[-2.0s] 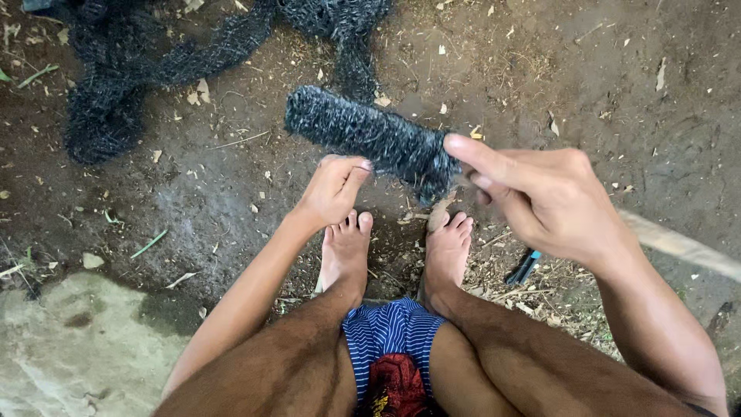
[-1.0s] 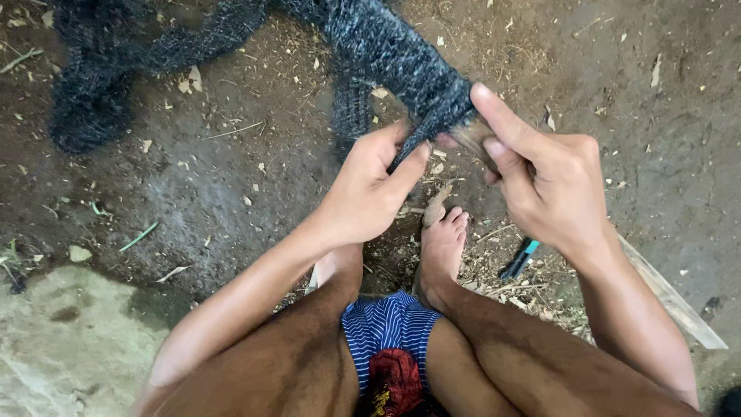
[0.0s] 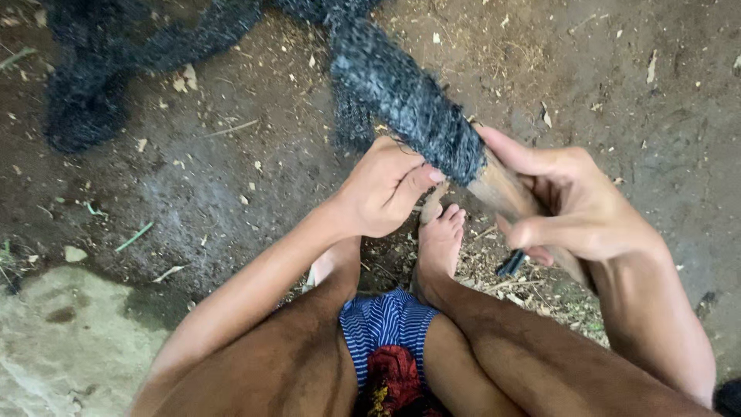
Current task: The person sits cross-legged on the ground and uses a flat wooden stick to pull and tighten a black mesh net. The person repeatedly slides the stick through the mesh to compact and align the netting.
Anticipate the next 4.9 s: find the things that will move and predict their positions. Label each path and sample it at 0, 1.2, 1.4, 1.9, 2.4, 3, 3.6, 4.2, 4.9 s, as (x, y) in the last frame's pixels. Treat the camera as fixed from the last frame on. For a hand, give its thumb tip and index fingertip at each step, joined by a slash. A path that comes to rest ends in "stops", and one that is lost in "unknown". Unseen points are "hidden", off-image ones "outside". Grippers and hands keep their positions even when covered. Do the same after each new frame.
flat wooden stick: (492, 185) (491, 196) (487, 198) (468, 130) (471, 151) (455, 156) (494, 143) (491, 127) (471, 138)
black mesh net: (408, 104) (393, 114) (391, 106) (402, 60) (392, 72) (358, 82) (406, 70) (422, 66) (402, 66)
left hand: (440, 175)/(428, 184) (450, 201)/(465, 168) (466, 212)/(469, 180) (396, 129)/(411, 136) (409, 146)/(405, 158) (424, 150)/(425, 134) (409, 174)/(394, 197) (372, 202)/(357, 206) (427, 143)/(406, 134)
right hand: (499, 252)/(478, 144) (528, 202)/(475, 222) (520, 196)/(471, 228) (493, 152)/(476, 159) (508, 172)/(487, 193) (482, 196)/(472, 171) (491, 148)/(512, 139) (488, 134)/(492, 74) (468, 144)/(446, 98)

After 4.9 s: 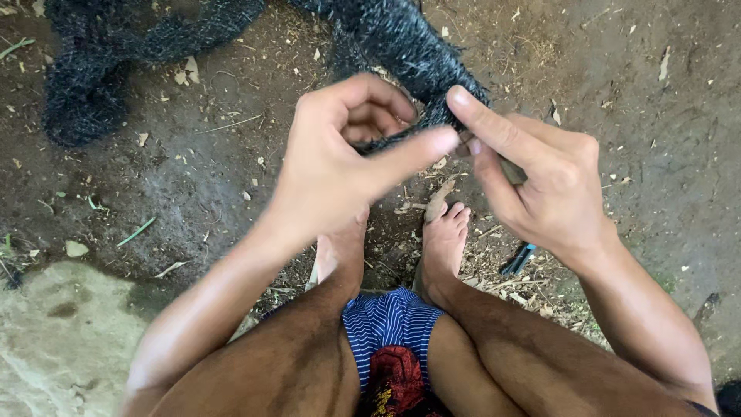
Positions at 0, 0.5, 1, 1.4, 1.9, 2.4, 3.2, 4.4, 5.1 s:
flat wooden stick: (480, 133) (473, 133) (480, 127) (490, 129) (483, 132) (489, 156) (474, 157) (502, 167) (503, 183)
black mesh net: (411, 58) (406, 57) (393, 67) (421, 66) (402, 66) (401, 78) (378, 108) (429, 71) (378, 74)
left hand: (436, 138)/(413, 128) (447, 136)/(420, 146) (414, 144)/(419, 167) (419, 124)/(435, 119) (435, 168)/(416, 159) (449, 175)/(430, 180) (435, 179)/(419, 174) (458, 165)/(448, 165) (467, 167)/(453, 165)
right hand: (477, 139)/(456, 92) (477, 137)/(456, 84) (497, 152)/(440, 116) (480, 135)/(461, 110) (477, 143)/(455, 121) (499, 151)/(510, 66) (474, 154)/(497, 88) (533, 143)/(514, 179) (525, 167)/(470, 214)

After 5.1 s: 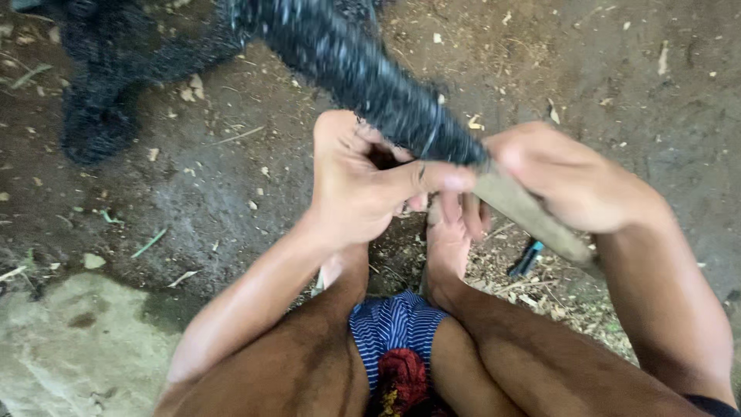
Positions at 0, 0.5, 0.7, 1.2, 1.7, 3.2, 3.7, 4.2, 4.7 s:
flat wooden stick: (492, 183) (485, 133) (489, 151) (470, 173) (462, 130) (463, 194) (447, 121) (475, 171) (478, 207)
black mesh net: (365, 83) (397, 65) (382, 68) (347, 76) (383, 57) (331, 85) (332, 24) (348, 55) (339, 80)
left hand: (455, 169)/(442, 168) (416, 152)/(425, 157) (417, 165)/(420, 169) (431, 155)/(418, 166) (408, 154)/(415, 154) (414, 169)/(422, 161) (396, 128)/(402, 131) (423, 169)/(430, 173) (428, 192)/(433, 192)
right hand: (510, 167)/(463, 215) (519, 172)/(505, 179) (524, 176)/(511, 182) (508, 190)/(462, 234) (487, 148)/(473, 172) (508, 203)/(500, 265) (499, 149)/(480, 160) (514, 176)/(485, 195) (499, 199)/(460, 252)

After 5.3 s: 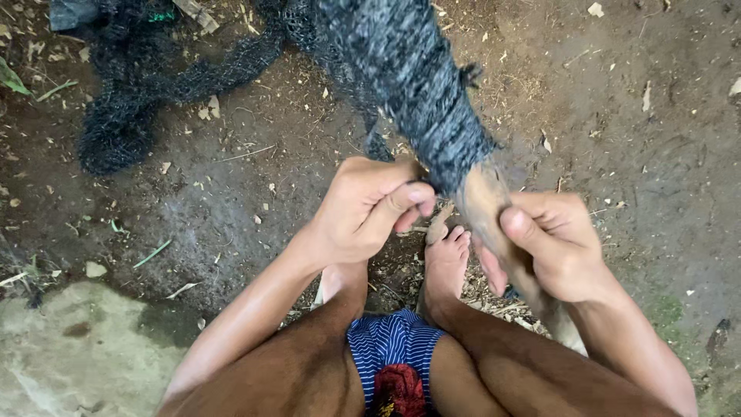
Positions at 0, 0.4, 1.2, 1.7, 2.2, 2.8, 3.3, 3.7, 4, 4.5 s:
flat wooden stick: (478, 191) (474, 206) (465, 145) (454, 191) (448, 170) (443, 167) (443, 212) (455, 175) (457, 194) (565, 120)
black mesh net: (411, 90) (365, 98) (376, 71) (322, 101) (350, 86) (338, 100) (312, 126) (375, 95) (340, 113) (487, 104)
left hand: (422, 187)/(419, 212) (442, 190)/(449, 199) (409, 158)/(416, 174) (406, 175)/(418, 171) (419, 160)/(392, 184) (398, 191)/(391, 210) (397, 186)/(405, 160) (384, 160)/(389, 160) (410, 176)/(415, 178) (36, 169)/(140, 82)
right hand: (506, 208)/(487, 235) (501, 220)/(502, 259) (520, 177)/(506, 213) (511, 215)/(525, 271) (472, 195)/(449, 198) (465, 194)/(470, 213) (491, 242)/(476, 264) (502, 206)/(473, 192) (454, 211)/(462, 213) (507, 60)/(517, 95)

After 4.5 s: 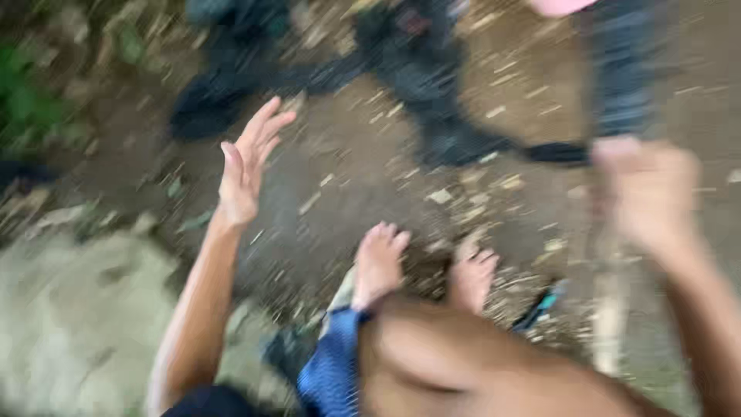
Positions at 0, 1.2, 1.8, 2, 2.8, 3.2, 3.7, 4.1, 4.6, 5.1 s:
flat wooden stick: (619, 174) (552, 304) (583, 308) (622, 269) (529, 216) (536, 216) (519, 217) (534, 238) (531, 236) (534, 215)
black mesh net: (556, 151) (486, 152) (511, 154) (555, 182) (467, 122) (474, 131) (458, 122) (461, 129) (449, 128) (504, 134)
left hand: (222, 126)/(283, 79) (388, 314)/(399, 299) (384, 286)/(387, 289) (389, 262)/(399, 246) (493, 248)/(488, 191) (503, 232)/(494, 228) (490, 224)/(476, 227) (505, 228)/(502, 222) (511, 223)/(480, 226) (500, 214)/(493, 216)
right hand: (583, 120)/(579, 149) (377, 193)/(380, 171) (359, 204)/(363, 183) (519, 180)/(519, 195) (512, 208)/(517, 238) (534, 215)/(522, 242) (545, 207)/(532, 231) (545, 209)/(531, 250) (541, 242)/(498, 245) (558, 236)/(536, 250)

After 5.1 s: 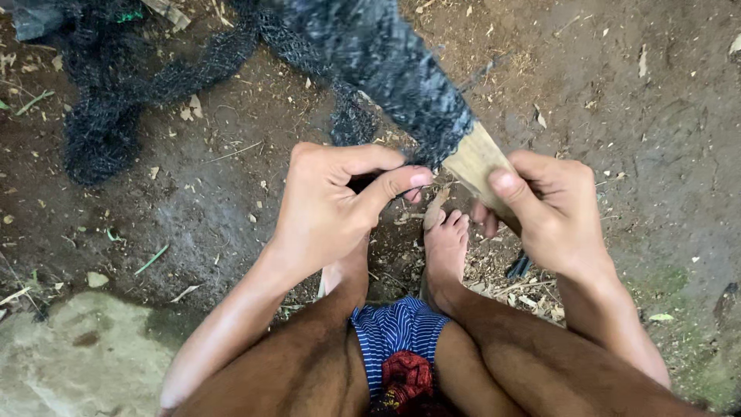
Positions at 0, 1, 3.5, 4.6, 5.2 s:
flat wooden stick: (472, 156) (439, 175) (369, 202) (475, 142) (461, 157)
black mesh net: (394, 72) (301, 96) (256, 158) (351, 59) (334, 62)
left hand: (417, 175)/(413, 179) (408, 167)/(392, 180) (335, 196)/(328, 172) (417, 189)/(405, 190) (411, 157)/(412, 162)
right hand: (502, 176)/(485, 197) (476, 181)/(469, 189) unknown

